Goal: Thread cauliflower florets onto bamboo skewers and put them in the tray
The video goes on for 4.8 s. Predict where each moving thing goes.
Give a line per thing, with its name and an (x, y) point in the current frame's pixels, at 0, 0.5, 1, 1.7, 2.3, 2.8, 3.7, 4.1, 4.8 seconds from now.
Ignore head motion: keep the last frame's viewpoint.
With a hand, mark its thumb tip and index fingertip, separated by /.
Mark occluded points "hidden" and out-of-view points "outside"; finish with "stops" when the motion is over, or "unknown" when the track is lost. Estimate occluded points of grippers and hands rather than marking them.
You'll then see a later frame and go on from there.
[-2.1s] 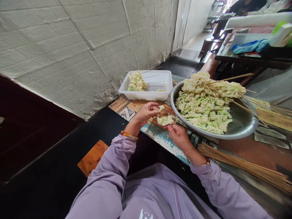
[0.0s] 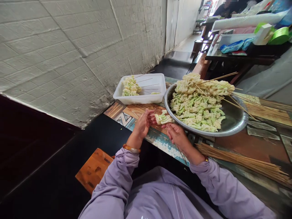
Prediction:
long-stemmed cauliflower floret: hidden hidden hidden (193, 101) (151, 104) (157, 111) (154, 111) stops
left hand: (152, 108)/(157, 112) (181, 104)/(181, 103) (195, 124)/(199, 125) (198, 97)/(195, 99) (151, 103)/(151, 101) (157, 111)/(157, 109) (155, 110)/(154, 108) stops

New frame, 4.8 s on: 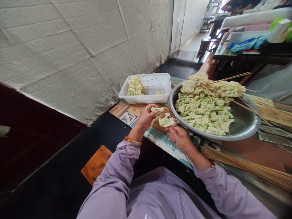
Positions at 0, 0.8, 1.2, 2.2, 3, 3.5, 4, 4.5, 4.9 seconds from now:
long-stemmed cauliflower floret: (158, 110) (173, 100) hidden hidden hidden hidden hidden hidden hidden
small cauliflower floret: hidden hidden hidden (160, 101) (157, 111) (160, 109) (161, 110) stops
left hand: (160, 111)/(158, 108) (174, 103)/(173, 97) (190, 114)/(196, 112) (162, 103)/(160, 101) (160, 112)/(159, 110) (161, 110)/(160, 109) (162, 113)/(161, 111) stops

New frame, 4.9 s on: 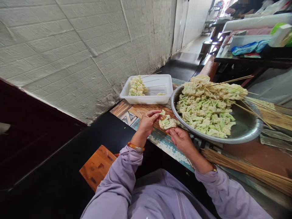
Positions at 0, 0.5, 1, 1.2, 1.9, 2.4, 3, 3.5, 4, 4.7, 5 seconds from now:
bamboo skewer with cauliflower florets: (168, 123) (169, 123) (169, 122) (169, 122) (168, 122) (169, 123) (170, 123) (169, 121) (168, 122) (168, 119) (171, 118)
left hand: (162, 114)/(161, 112) (163, 115)/(162, 112) (163, 113)/(161, 111) (163, 113)/(161, 113) (162, 113)/(160, 113) (163, 115)/(161, 114) (164, 117)/(163, 116) (163, 114)/(165, 117) (166, 117)/(162, 120) (165, 115)/(166, 117) (159, 106)/(162, 106)
right hand: (170, 129)/(167, 134) (170, 128)/(167, 132) (170, 127)/(166, 131) (169, 127)/(166, 132) (169, 127)/(166, 132) (171, 128)/(167, 133) (171, 128)/(168, 133) (170, 128)/(167, 131) (169, 130)/(166, 133) (168, 125)/(166, 129) (171, 124)/(167, 127)

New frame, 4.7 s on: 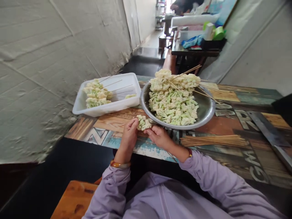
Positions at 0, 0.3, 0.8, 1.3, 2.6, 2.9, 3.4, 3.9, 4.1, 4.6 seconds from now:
left hand: (140, 121)/(142, 123) (130, 114)/(134, 113) (163, 112)/(166, 110) (161, 114)/(165, 113) (130, 122)/(128, 119) (135, 122)/(133, 118) (134, 122)/(131, 120) stops
right hand: (146, 131)/(145, 135) (149, 128)/(146, 132) (148, 131)/(149, 136) (149, 131)/(150, 137) (149, 133)/(148, 137) (149, 134)/(146, 138) stops

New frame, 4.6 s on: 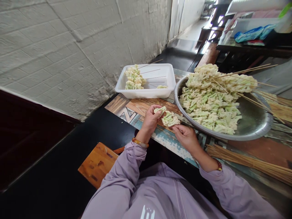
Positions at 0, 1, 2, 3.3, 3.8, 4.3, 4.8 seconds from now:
bamboo skewer with cauliflower florets: (171, 120) (170, 119) (169, 117) (168, 116) (168, 114) (171, 113) (171, 114)
left hand: (164, 112)/(160, 109) (163, 112)/(161, 110) (161, 110)/(163, 106) (162, 110)/(163, 114) (157, 106)/(161, 105) (176, 117)/(172, 113) (176, 118)/(170, 112)
right hand: (173, 128)/(170, 131) (173, 128)/(172, 132) (172, 127)/(170, 129) (172, 125)/(169, 127) (173, 124)/(169, 125) (175, 125)/(172, 130) (176, 125)/(170, 128)

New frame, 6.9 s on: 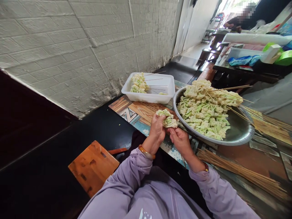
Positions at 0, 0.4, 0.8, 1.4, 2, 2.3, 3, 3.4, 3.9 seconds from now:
bamboo skewer with cauliflower florets: (168, 119) (167, 120) (169, 120) (169, 120) (167, 119) (168, 119) (169, 116) (169, 115) (158, 111)
left hand: (167, 116)/(163, 113) (169, 118)/(164, 114) (163, 111)/(162, 110) (165, 111)/(163, 112) (163, 110)/(160, 113) (164, 111)/(161, 114) (160, 105)/(165, 108) (169, 115)/(169, 115) (157, 111)/(157, 110)

